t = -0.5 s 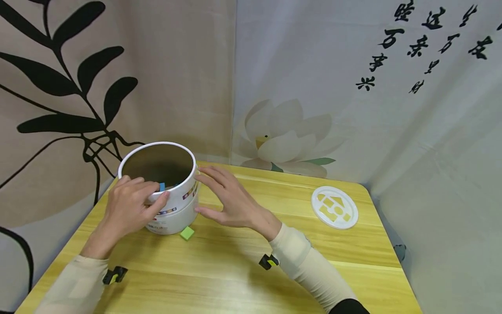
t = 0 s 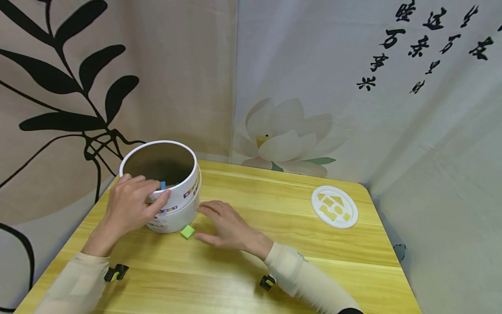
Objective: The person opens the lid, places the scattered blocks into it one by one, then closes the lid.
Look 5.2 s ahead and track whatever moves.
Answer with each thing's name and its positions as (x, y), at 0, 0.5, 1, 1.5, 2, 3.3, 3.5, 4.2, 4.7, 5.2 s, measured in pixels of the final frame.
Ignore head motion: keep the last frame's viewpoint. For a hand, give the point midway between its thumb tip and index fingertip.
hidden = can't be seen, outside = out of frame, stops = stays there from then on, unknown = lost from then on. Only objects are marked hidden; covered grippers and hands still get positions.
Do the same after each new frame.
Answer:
small green block: (187, 232) (187, 232) (185, 233) (191, 231) (206, 221) (188, 149) (179, 146) hidden hidden hidden
right hand: (193, 223) (185, 235) (182, 235) (192, 233) (204, 221) (185, 152) (176, 148) (156, 145) (178, 150) (228, 176)

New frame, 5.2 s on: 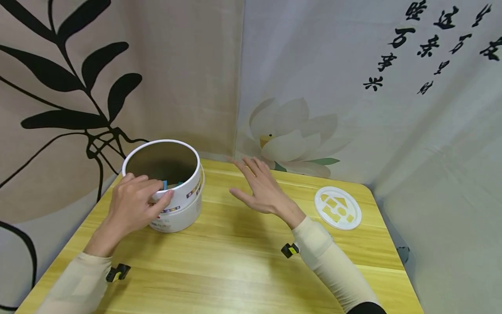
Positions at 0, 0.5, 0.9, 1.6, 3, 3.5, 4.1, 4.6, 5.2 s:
white round lid with shape cutouts: (338, 208) (338, 208) (338, 208) (338, 207) (279, 174) (239, 155) (189, 152) (163, 161) (160, 163)
left hand: (162, 196) (161, 196) (162, 195) (162, 196) (161, 195) (162, 194) (135, 166) (131, 161) (134, 165)
right hand: (231, 176) (278, 197) (310, 208) (323, 221) (273, 194) (235, 176) (194, 171) (176, 180) (178, 161)

